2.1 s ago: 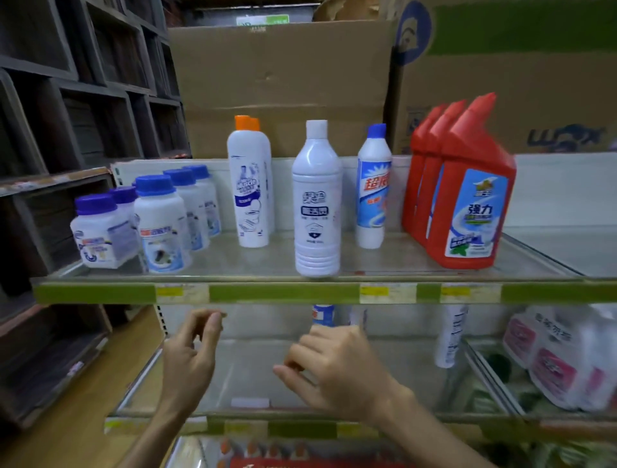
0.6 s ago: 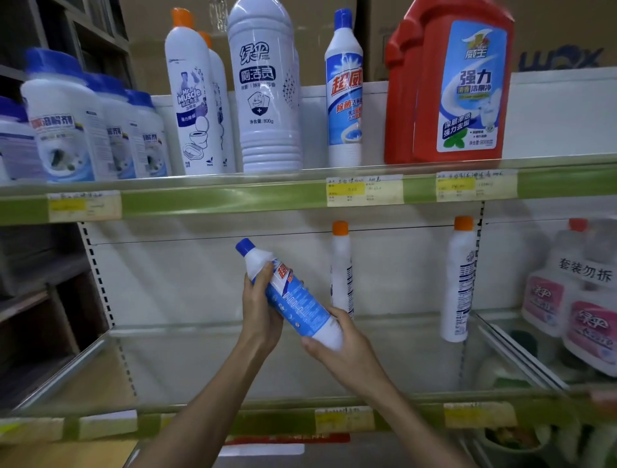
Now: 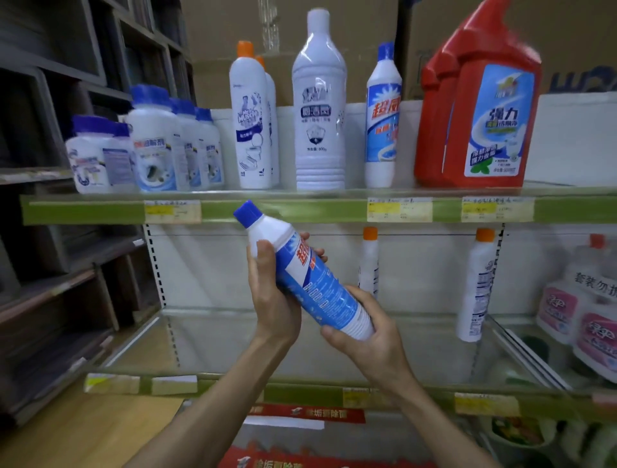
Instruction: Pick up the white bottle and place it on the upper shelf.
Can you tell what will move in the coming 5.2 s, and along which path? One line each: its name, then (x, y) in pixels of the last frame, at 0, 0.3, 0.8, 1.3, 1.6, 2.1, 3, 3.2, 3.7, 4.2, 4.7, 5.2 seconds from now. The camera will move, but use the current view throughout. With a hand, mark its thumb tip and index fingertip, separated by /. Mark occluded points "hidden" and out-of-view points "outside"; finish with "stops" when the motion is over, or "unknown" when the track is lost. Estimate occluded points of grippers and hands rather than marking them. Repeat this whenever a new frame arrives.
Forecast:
white bottle with blue cap and blue label: (307, 274) (287, 191) (280, 81) (288, 82) (289, 90) (365, 71) (384, 122) (384, 123) (384, 114) stops
white Mr Muscle bottle with orange cap: (369, 270) (369, 270) (369, 270) (369, 270) (369, 270) (369, 270) (369, 270) (369, 270) (369, 270) (369, 270) (369, 270) (378, 283)
left hand: (269, 237)/(288, 237) (230, 118)/(284, 140) outside/(256, 16) outside outside outside (296, 87)/(319, 97) (300, 95)/(319, 117) (307, 136)/(324, 155) (327, 254)/(336, 268) (367, 231)/(371, 228) (375, 236)/(372, 234)
right hand: (323, 325)/(336, 284) (311, 218)/(307, 221) (285, 123)/(308, 101) (328, 66)/(283, 114) (303, 98)/(291, 124) (352, 105)/(362, 78) (366, 143)/(387, 134) (366, 146)/(389, 136) (369, 123)/(403, 119) (391, 115)/(396, 128) (389, 287)/(391, 291) (379, 313)/(391, 300)

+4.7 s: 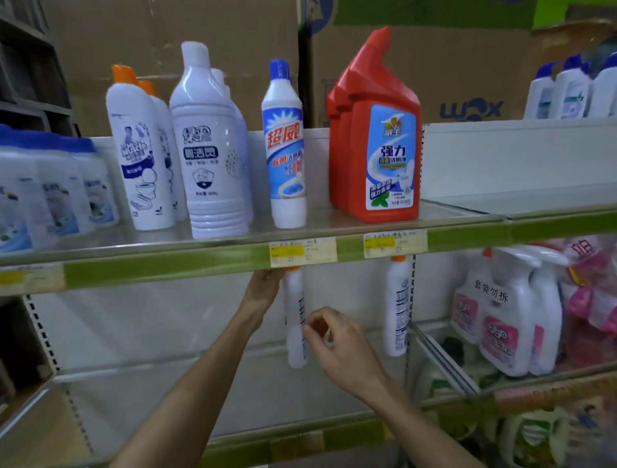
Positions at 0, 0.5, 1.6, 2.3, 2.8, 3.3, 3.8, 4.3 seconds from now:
white Mr Muscle bottle with orange cap: (295, 317) (293, 320) (263, 318) (65, 104) (31, 104) (99, 117) (130, 154) (126, 159)
left hand: (285, 262)/(290, 258) (294, 265)/(291, 263) (293, 270)/(288, 247) outside outside outside outside outside
right hand: (305, 326)/(308, 330) (305, 347)/(318, 329) (247, 347)/(262, 315) (91, 153)/(110, 148) (38, 151)/(72, 155) (87, 143)/(111, 143) (116, 172)/(129, 165) (115, 164)/(147, 151)

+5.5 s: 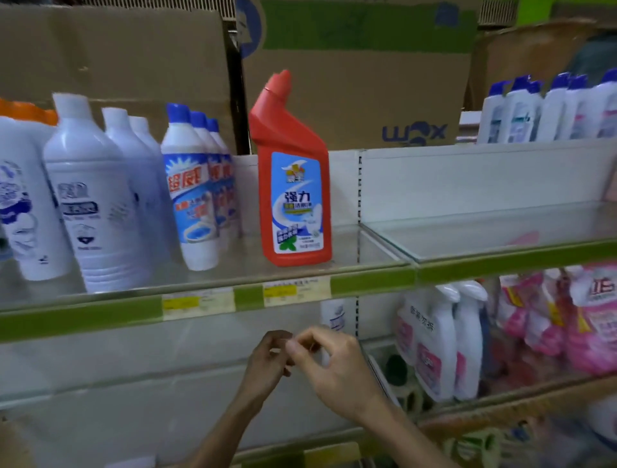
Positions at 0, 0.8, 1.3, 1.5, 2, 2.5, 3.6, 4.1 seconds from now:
white Mr Muscle bottle with orange cap: (334, 317) (334, 332) (331, 339) (321, 349) (292, 333) (240, 239) outside outside
left hand: (291, 343)/(293, 342) (338, 359)/(326, 349) (333, 374)/(324, 353) (332, 379)/(324, 358) (319, 389)/(312, 352) (223, 276)/(252, 278) outside outside
right hand: (288, 341)/(287, 354) (324, 325)/(351, 292) (320, 323)/(329, 298) (304, 348)/(311, 327) (252, 323)/(262, 298) (226, 94)/(216, 146) outside outside

